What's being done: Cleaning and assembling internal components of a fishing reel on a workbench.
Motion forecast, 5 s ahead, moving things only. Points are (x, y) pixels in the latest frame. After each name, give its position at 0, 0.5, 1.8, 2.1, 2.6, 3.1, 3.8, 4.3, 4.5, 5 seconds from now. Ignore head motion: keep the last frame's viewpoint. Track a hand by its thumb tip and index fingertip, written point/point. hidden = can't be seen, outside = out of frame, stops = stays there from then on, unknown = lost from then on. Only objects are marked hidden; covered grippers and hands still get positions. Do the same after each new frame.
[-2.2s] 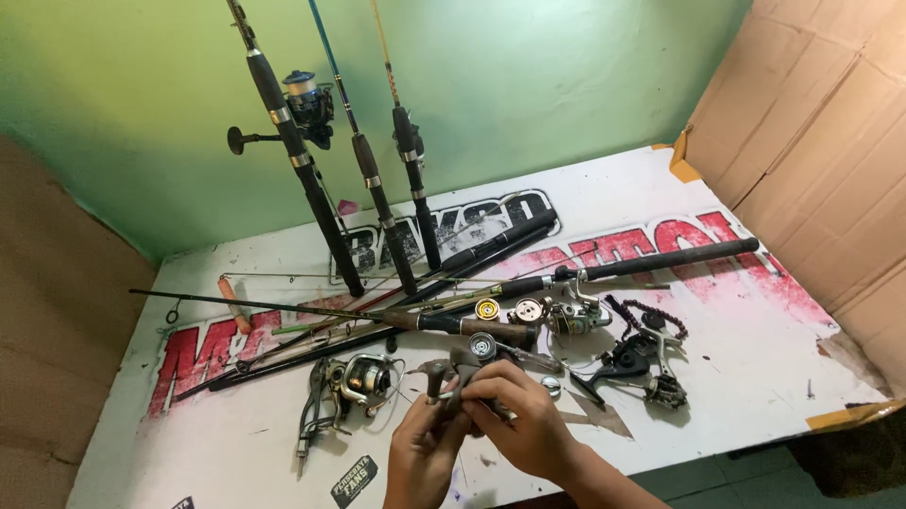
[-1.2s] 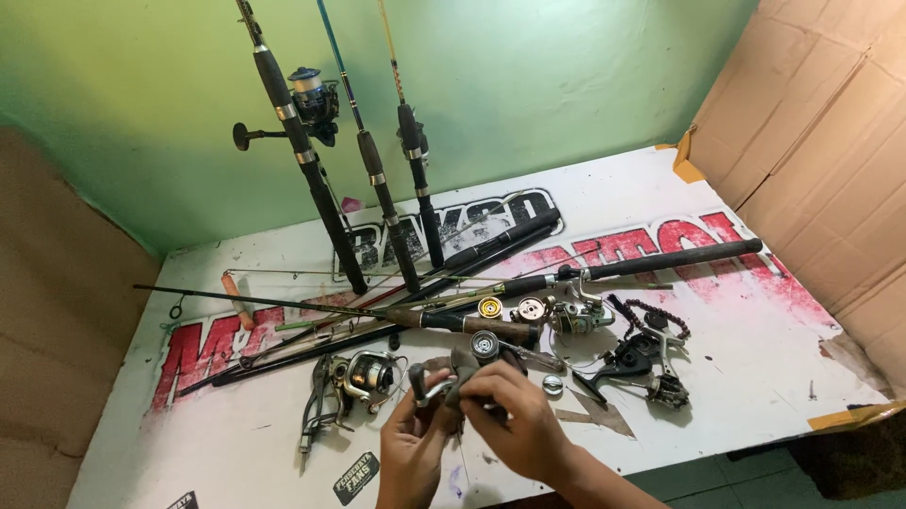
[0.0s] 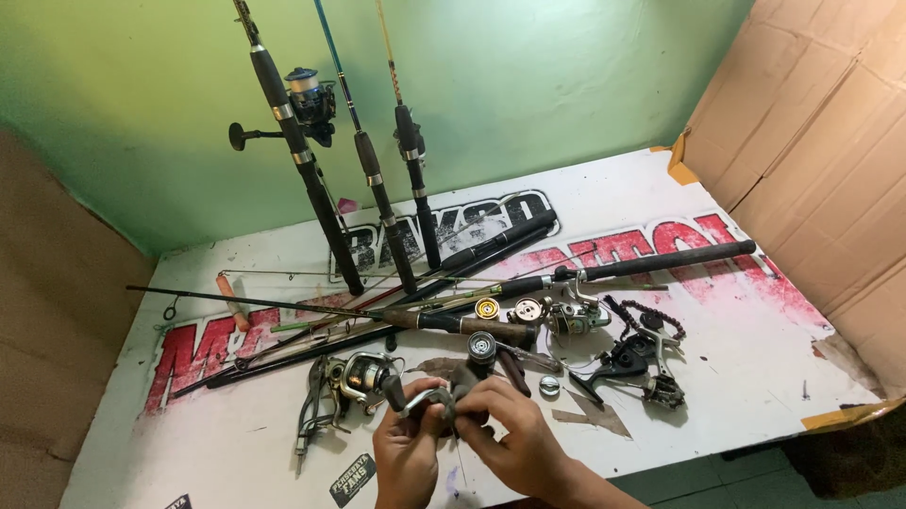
silver reel crank handle with dark knob: (416, 402) (413, 404) (415, 395) (415, 394) (428, 387) (447, 379) (454, 384) (452, 385) (449, 383) (466, 390)
gray-brown cleaning rag: (456, 397) (453, 400) (463, 419) (463, 418) (461, 417) (464, 396) (469, 398) (469, 401) (465, 394) (481, 401)
left hand: (442, 412)/(439, 385) (442, 413)/(437, 388) (442, 408)/(440, 383) (441, 406)/(442, 384) (434, 405)/(434, 394) (455, 413)/(447, 386) (461, 417)/(454, 397) (458, 424)/(448, 404) (460, 417)/(450, 402) (477, 430)/(461, 412)
right hand: (460, 426)/(457, 415) (458, 423)/(456, 411) (467, 412)/(462, 402) (466, 411)/(463, 402) (467, 418)/(464, 403) (469, 417)/(464, 403) (469, 411)/(464, 398) (466, 415)/(461, 404) (466, 414)/(463, 402) (477, 392)/(477, 380)

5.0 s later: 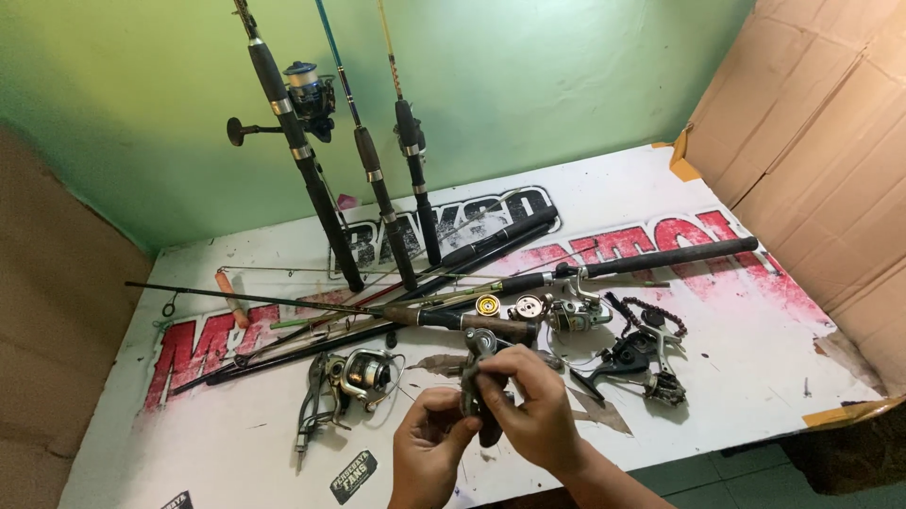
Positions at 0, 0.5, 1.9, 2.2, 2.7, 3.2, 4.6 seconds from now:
gray-brown cleaning rag: (483, 396) (482, 398) (480, 383) (474, 381) (481, 391) (480, 390) (479, 362)
left hand: (478, 425)/(462, 407) (476, 424)/(466, 407) (474, 423)/(463, 407) (468, 419)/(460, 400) (475, 417)/(465, 398) (466, 410)/(459, 385) (472, 410)/(468, 398)
right hand: (479, 388)/(478, 375) (479, 382)/(478, 376) (484, 380)/(482, 367) (469, 399)/(463, 394) (483, 384)/(478, 379) (482, 395)/(482, 374) (477, 401)/(474, 388)

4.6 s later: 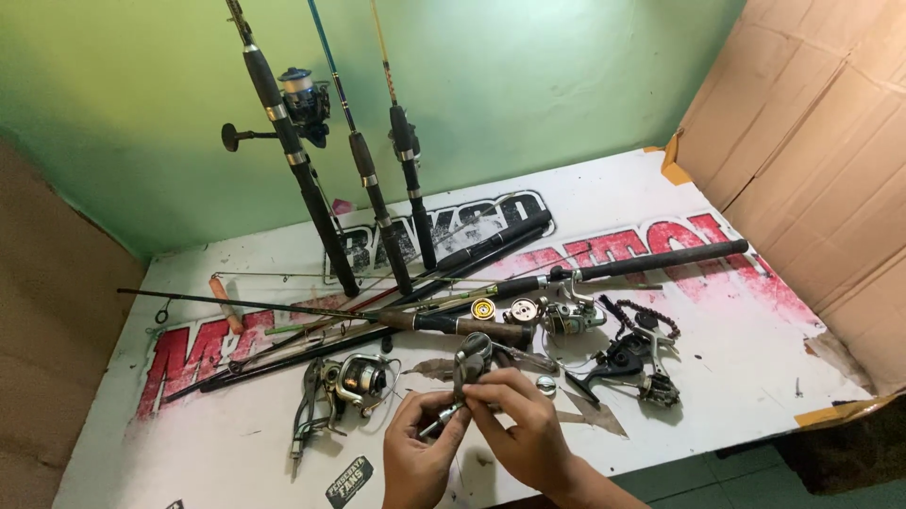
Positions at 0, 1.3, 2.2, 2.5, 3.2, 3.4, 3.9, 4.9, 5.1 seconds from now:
gray-brown cleaning rag: (471, 368) (472, 387) (463, 382) (461, 376) (464, 387) (467, 379) (461, 392) (464, 378) (469, 387)
right hand: (470, 407)/(467, 394) (472, 391)/(469, 378) (470, 405)/(466, 390) (463, 407)/(460, 394) (472, 395)/(467, 382) (470, 399)/(465, 387) (471, 390)/(468, 376) stops

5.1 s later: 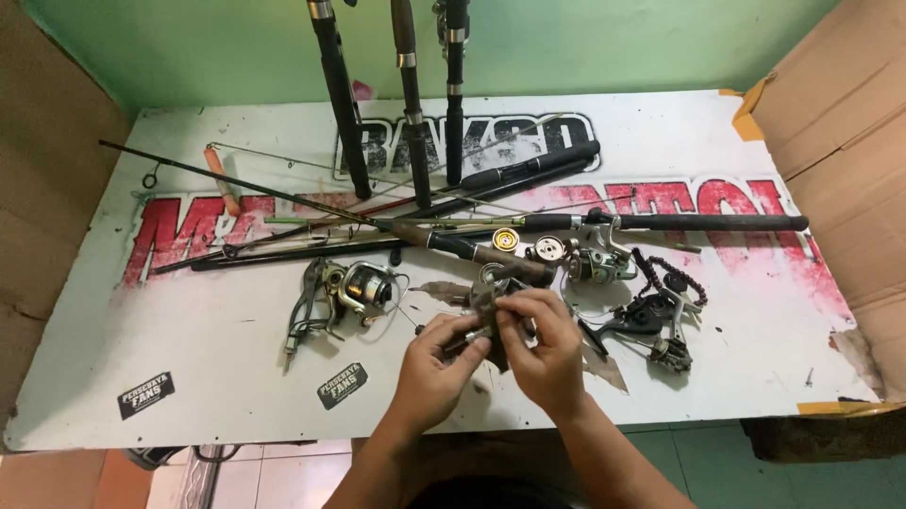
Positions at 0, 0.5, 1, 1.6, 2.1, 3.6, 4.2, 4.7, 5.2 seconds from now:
silver reel crank handle with dark knob: (476, 331) (465, 326) (472, 333) (474, 336) (465, 324) (480, 302) (491, 270) (490, 268) (466, 286)
gray-brown cleaning rag: (493, 314) (488, 308) (490, 315) (497, 309) (492, 315) (505, 305) (514, 273) (521, 270) (500, 313)
left hand: (483, 348)/(485, 325) (474, 336)/(480, 315) (484, 344)/(488, 324) (484, 348)/(489, 324) (474, 338)/(480, 311) (480, 333)/(491, 313) (494, 295)/(495, 284) (496, 300)/(493, 282) (479, 321)/(477, 296)
right hand: (499, 318)/(499, 304) (488, 330)/(486, 316) (498, 328)/(496, 314) (498, 324)/(498, 310) (488, 335)/(486, 323) (505, 330)/(500, 315) (522, 289)/(513, 276) (518, 304)/(511, 290) (500, 315)/(495, 303)

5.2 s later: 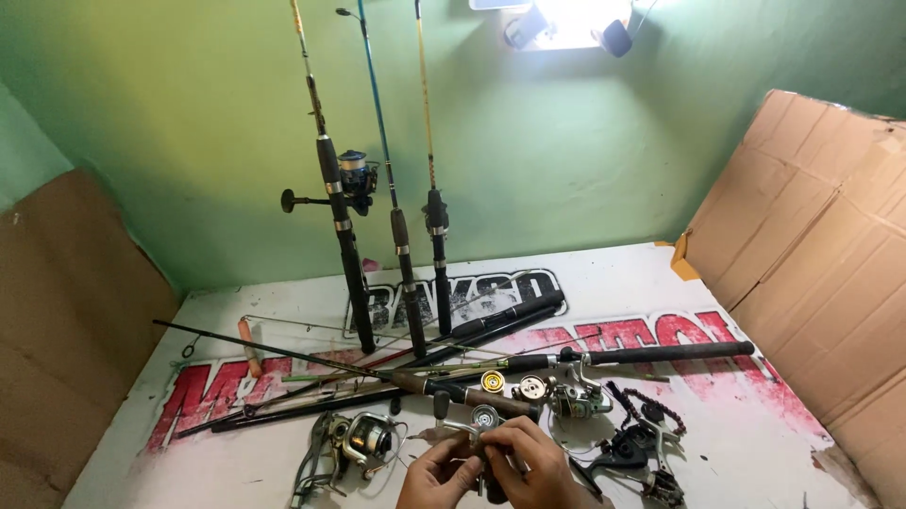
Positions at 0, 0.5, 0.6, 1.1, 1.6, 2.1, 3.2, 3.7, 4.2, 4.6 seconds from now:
silver reel crank handle with dark knob: (462, 428) (451, 426) (449, 425) (445, 419) (444, 422) (451, 417) (444, 413) (455, 412) stops
gray-brown cleaning rag: (490, 452) (473, 448) (472, 450) (461, 441) (463, 437) (473, 445) (464, 425) (471, 439) (469, 433) (469, 418)
left hand: (475, 465)/(473, 439) (460, 466)/(458, 441) (462, 463)/(468, 441) (456, 459)/(462, 434) (452, 453)/(460, 425) (457, 456)/(456, 432) (454, 447)/(450, 419) (463, 450)/(467, 423) (458, 459)/(461, 428) (459, 460)/(462, 431)
right hand: (490, 454)/(484, 442) (473, 444)/(465, 434) (471, 442)/(466, 433) (464, 438)/(458, 428) (461, 446)/(458, 432) (467, 438)/(463, 428) (461, 451)/(458, 438) (464, 438)/(461, 427) stops

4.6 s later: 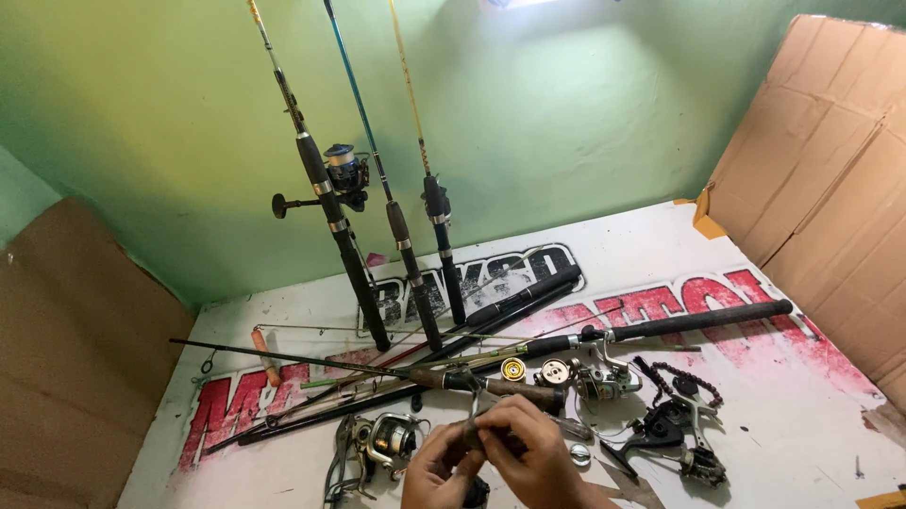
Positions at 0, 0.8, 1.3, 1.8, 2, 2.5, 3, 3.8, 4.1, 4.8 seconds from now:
silver reel crank handle with dark knob: (471, 413) (475, 417) (479, 411) (480, 416) (484, 422) (472, 440) (400, 446) (414, 457) (415, 459) (443, 473)
gray-brown cleaning rag: (486, 416) (491, 444) (491, 439) (490, 417) (497, 426) (487, 418) (578, 422) hidden hidden hidden
round black reel part: (476, 492) (476, 492) (476, 492) (476, 492) (476, 492) (476, 492) (476, 492) (476, 492) (463, 484) (493, 471)
left hand: (481, 457)/(482, 427) (484, 463)/(483, 432) (481, 456)/(485, 433) (482, 460)/(486, 430) (489, 460)/(485, 434) (477, 459)/(481, 437) (405, 480)/(410, 450) (418, 490)/(412, 465) (415, 491)/(411, 465) (446, 496)/(439, 473)
right hand: (481, 438)/(478, 427) (487, 435)/(483, 425) (486, 440)/(481, 427) (489, 430)/(483, 424) (498, 423)/(492, 412) (486, 449)/(480, 439) (600, 425)/(596, 407) (518, 452)/(517, 419) outside/(465, 482) (497, 506)/(503, 469)

